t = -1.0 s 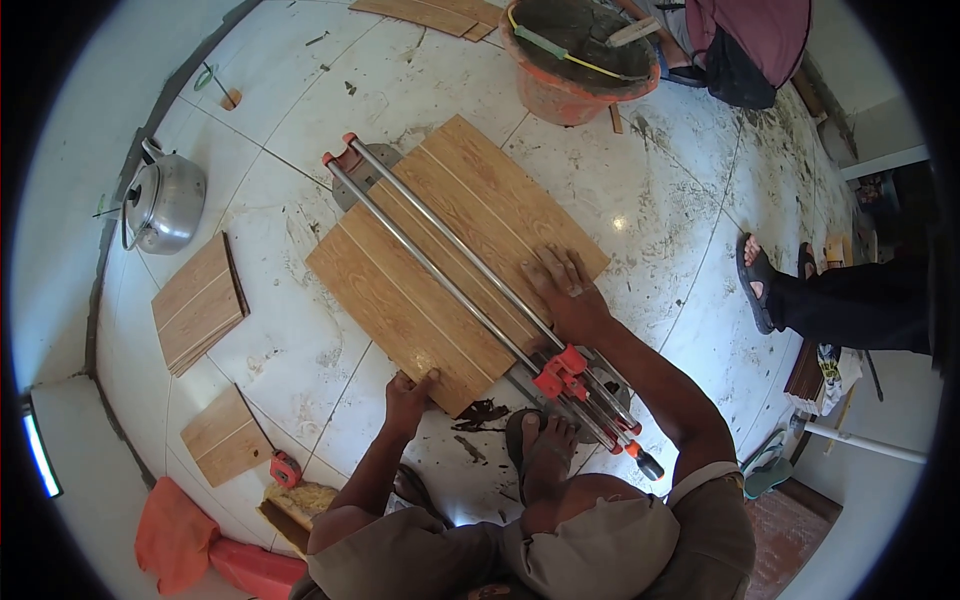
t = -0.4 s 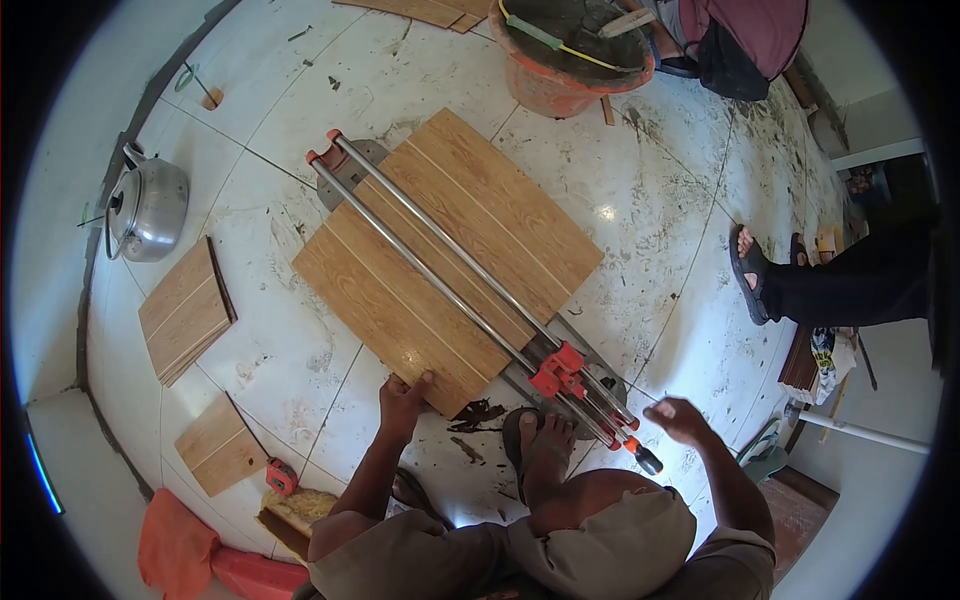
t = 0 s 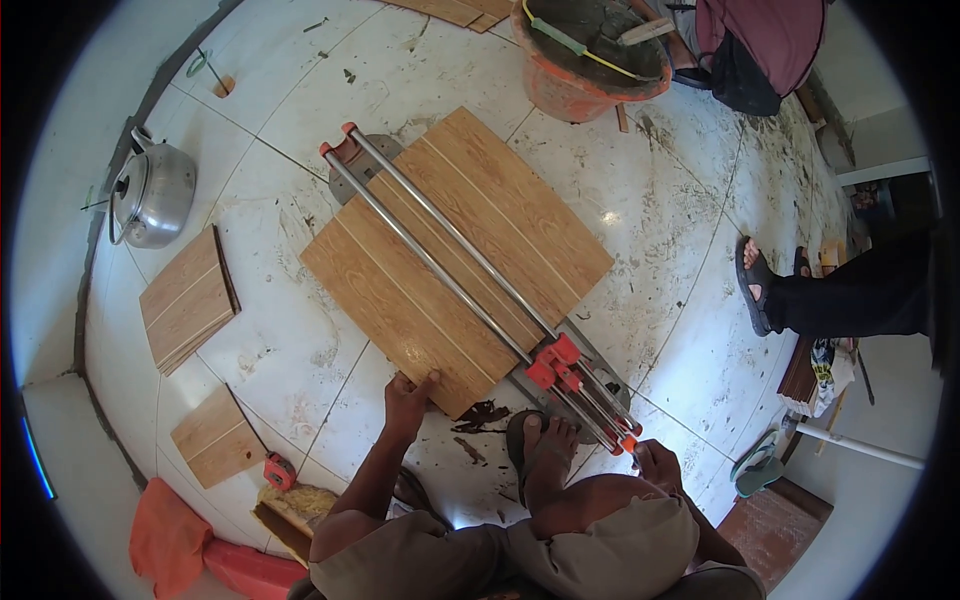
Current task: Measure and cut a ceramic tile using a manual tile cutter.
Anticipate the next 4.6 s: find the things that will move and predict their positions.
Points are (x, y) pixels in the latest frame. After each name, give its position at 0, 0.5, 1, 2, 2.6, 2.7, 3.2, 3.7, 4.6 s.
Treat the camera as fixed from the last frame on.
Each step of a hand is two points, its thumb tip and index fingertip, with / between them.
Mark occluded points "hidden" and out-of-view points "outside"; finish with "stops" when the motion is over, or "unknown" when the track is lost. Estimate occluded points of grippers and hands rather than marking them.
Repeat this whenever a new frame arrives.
tile cutter lever with red sliding carriage: (597, 408) (582, 385) (587, 388) (590, 397) (581, 387) stops
right hand: (640, 446)/(634, 458) (625, 430)/(624, 435) (625, 432)/(624, 425) (627, 436)/(626, 432) (622, 425)/(622, 423) (632, 394)/(632, 393) (571, 291)/(580, 304) (573, 290)/(582, 306) (648, 424)/(633, 441)

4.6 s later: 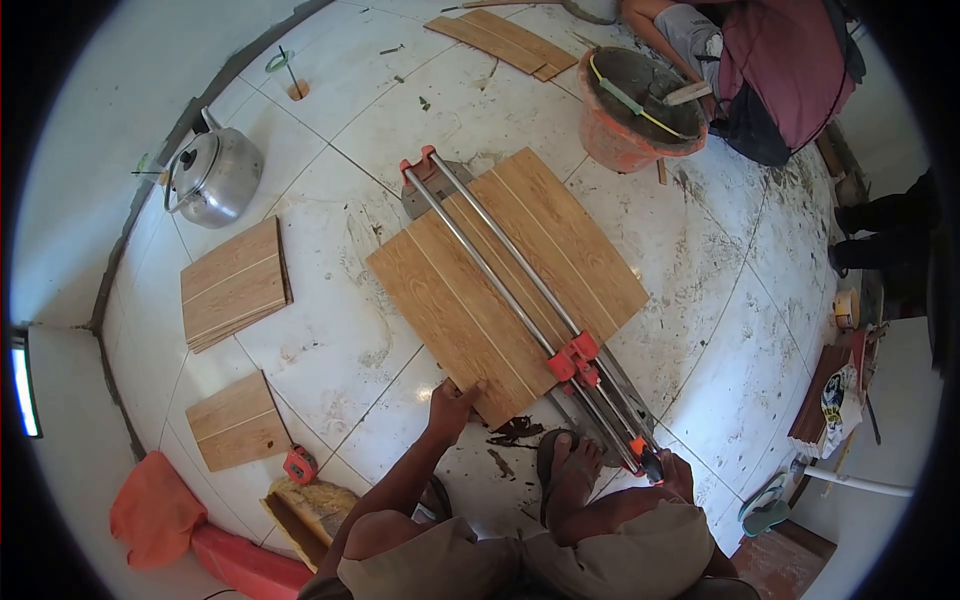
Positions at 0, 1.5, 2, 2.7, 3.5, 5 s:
right hand: (668, 451)/(651, 467) (647, 450)/(647, 451) (631, 357)/(635, 364) (605, 334)/(612, 350) (594, 330)/(599, 345) (593, 328)/(599, 347)

